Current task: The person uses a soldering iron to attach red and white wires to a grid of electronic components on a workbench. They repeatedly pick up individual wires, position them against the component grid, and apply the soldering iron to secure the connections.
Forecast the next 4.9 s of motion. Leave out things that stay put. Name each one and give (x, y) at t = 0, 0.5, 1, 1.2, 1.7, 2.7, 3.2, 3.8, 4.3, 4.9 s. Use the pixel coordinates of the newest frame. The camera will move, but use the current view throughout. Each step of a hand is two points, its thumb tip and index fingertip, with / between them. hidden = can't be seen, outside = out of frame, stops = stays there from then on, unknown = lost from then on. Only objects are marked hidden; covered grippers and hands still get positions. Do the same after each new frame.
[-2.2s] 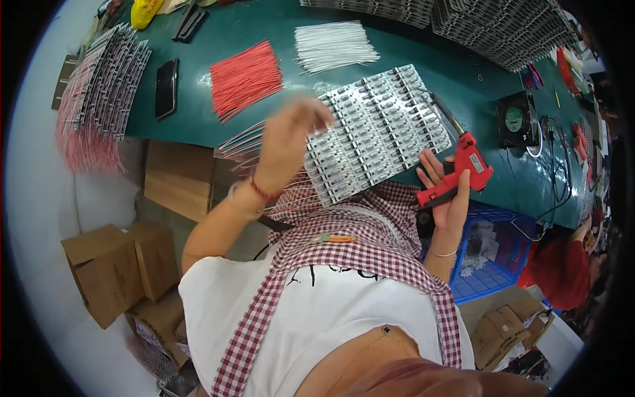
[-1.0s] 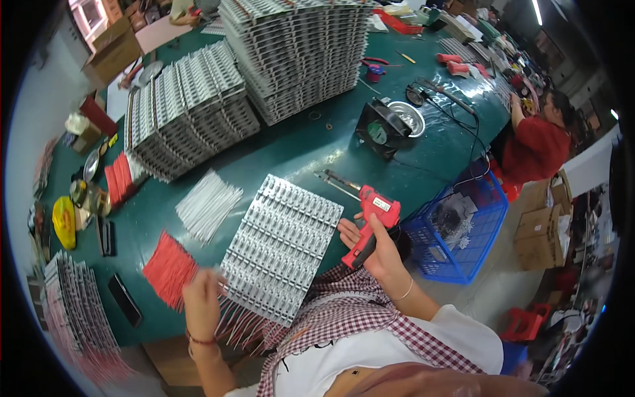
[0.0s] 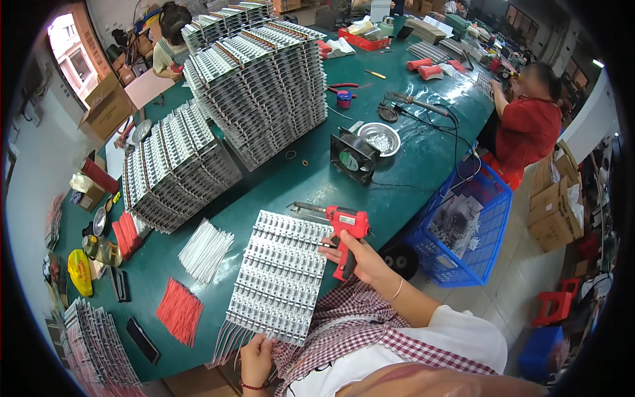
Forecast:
red soldering gun: (345, 222) (349, 221) (348, 222) (348, 221) (349, 221) (357, 224) (310, 271) (316, 280) stops
small bunch of white wires: (268, 336) (266, 342) (262, 341) (260, 344) (237, 365) (198, 277) (216, 331) stops
left hand: (268, 341)/(274, 343) (261, 347)/(265, 346) (258, 347)/(260, 347) (257, 349)/(260, 349) (233, 366)/(236, 369) (200, 284)/(199, 276) (236, 307)/(234, 295) stops
right hand: (342, 231)/(330, 234) (345, 230)/(333, 234) (345, 230)/(333, 233) (345, 230)/(333, 235) (345, 229)/(334, 231) (360, 236)/(344, 236) (309, 288)/(310, 287) (316, 308)/(319, 295) (318, 308)/(320, 296) (313, 304)/(314, 297)

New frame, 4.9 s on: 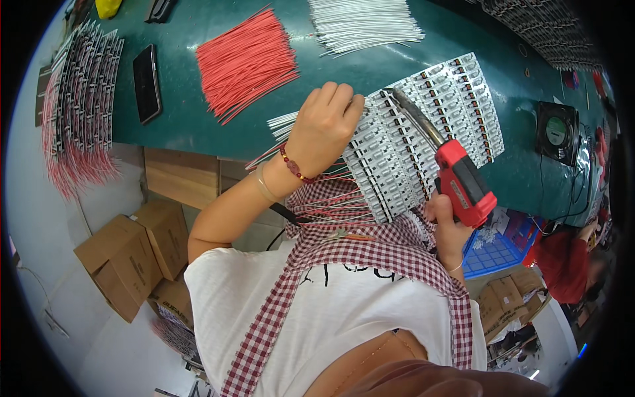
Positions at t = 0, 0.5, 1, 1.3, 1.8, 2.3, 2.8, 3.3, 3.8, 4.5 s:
red soldering gun: (461, 179) (462, 187) (445, 185) (447, 187) (465, 191) (447, 184) (466, 194) (451, 191) (454, 195) (457, 201)
small bunch of white wires: (285, 124) (284, 129) (288, 132) (288, 131) (289, 131) (289, 131) (288, 123) (294, 140) stops
left hand: (348, 114)/(361, 98) (352, 118)/(366, 102) (353, 123)/(367, 105) (354, 122)/(367, 106) (353, 122)/(366, 105) (354, 122)/(367, 105) (354, 121)/(366, 104) (358, 130)/(375, 113) (358, 129)/(373, 114) (361, 139)/(376, 122)
right hand: (430, 197)/(433, 189) (437, 203)/(438, 182) (420, 203)/(425, 194) (420, 205)/(425, 196) (437, 205)/(439, 184) (420, 202)/(425, 195) (445, 212)/(443, 185) (434, 203)/(427, 216) (432, 207)/(429, 211) (434, 216)/(431, 208)

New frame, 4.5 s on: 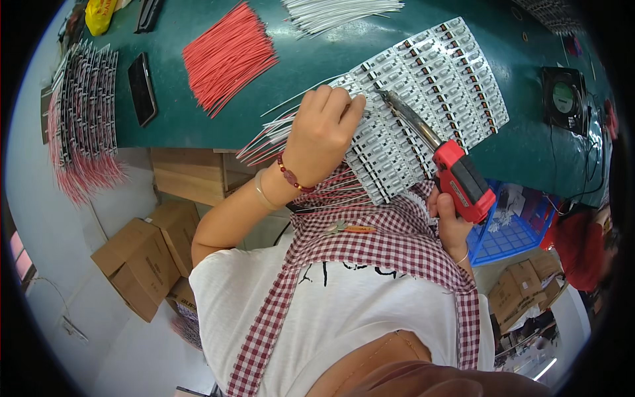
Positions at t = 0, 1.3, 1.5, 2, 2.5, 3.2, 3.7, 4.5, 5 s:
red soldering gun: (460, 178) (455, 181) (468, 183) (469, 186) (451, 189) (464, 194) (458, 197) (456, 202) (459, 202)
small bunch of white wires: (281, 129) (285, 136) (285, 137) (282, 133) (287, 141) (293, 152) (294, 155) stops
right hand: (435, 195)/(433, 187) (428, 195)/(431, 190) (439, 197)/(444, 174) (443, 202)/(444, 174) (431, 200)/(432, 193) (434, 209)/(434, 194) (432, 211)/(433, 208) (429, 215)/(430, 208) (429, 217)/(432, 208)

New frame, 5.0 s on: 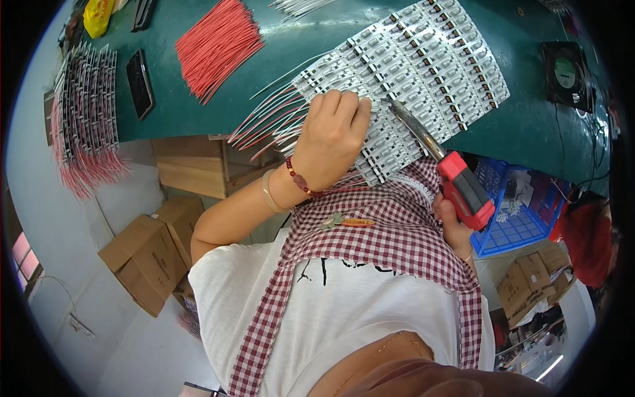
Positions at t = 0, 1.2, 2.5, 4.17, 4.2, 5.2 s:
red soldering gun: (462, 187) (459, 191) (463, 200) (466, 207) (466, 207) (455, 203)
small bunch of white wires: (287, 141) (294, 149) (300, 151) (301, 164) stops
left hand: (356, 121)/(369, 101) (362, 128)/(374, 109) (365, 133)/(378, 115) (368, 140)/(383, 124) stops
right hand: (432, 203)/(435, 193) (432, 206)/(433, 197) (434, 210)/(435, 204) (436, 216)/(437, 207) (435, 217)/(437, 208) (427, 214)/(431, 207)

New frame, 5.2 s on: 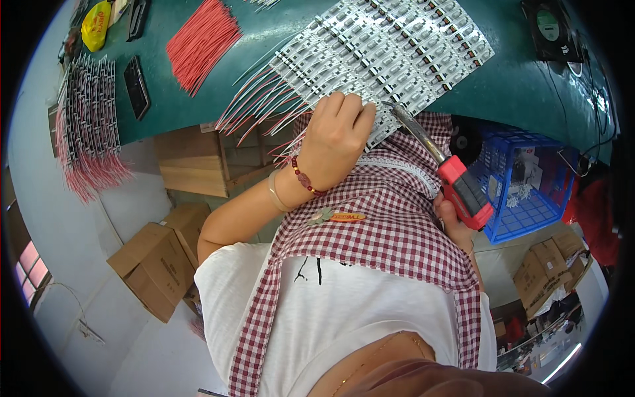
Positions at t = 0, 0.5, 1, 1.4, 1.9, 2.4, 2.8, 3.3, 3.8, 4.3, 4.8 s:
red soldering gun: (462, 189) (465, 191) (461, 193) (467, 195) (464, 198) (465, 198) (465, 198) (486, 186) (513, 151) (522, 130) (527, 133)
left hand: (358, 124)/(372, 107) (359, 122)/(373, 104) (366, 125)/(379, 113) (366, 124)/(378, 113) (369, 128)/(379, 121) (369, 126)/(377, 122) (368, 126)/(376, 121) (349, 116)/(349, 115) outside (218, 28)/(212, 28) (171, 21)/(176, 21)
right hand: (433, 202)/(437, 195) (436, 202)/(439, 193) (434, 204)/(438, 197) (438, 203)/(441, 196) (436, 207)/(439, 200) (436, 207)/(440, 200) (436, 206)/(439, 199) (466, 202)/(458, 176) (502, 170)/(485, 139) (512, 148)/(490, 120) (517, 152)/(495, 120)

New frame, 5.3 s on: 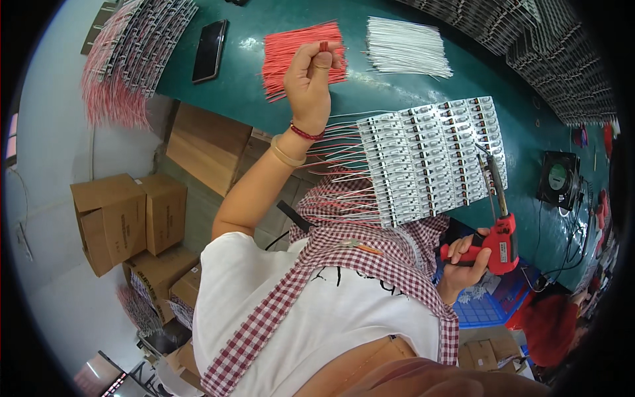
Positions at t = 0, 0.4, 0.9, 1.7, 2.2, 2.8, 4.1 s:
small bunch of red wires: (323, 48) (316, 44) (266, 74) (255, 57) (305, 19) (349, 51) (264, 67)
left hand: (324, 51)/(333, 41) (320, 51)/(316, 47) (325, 61)/(321, 52) (317, 38)/(314, 37) (304, 24)/(303, 29) (357, 58)/(360, 54) (318, 48)/(320, 45)

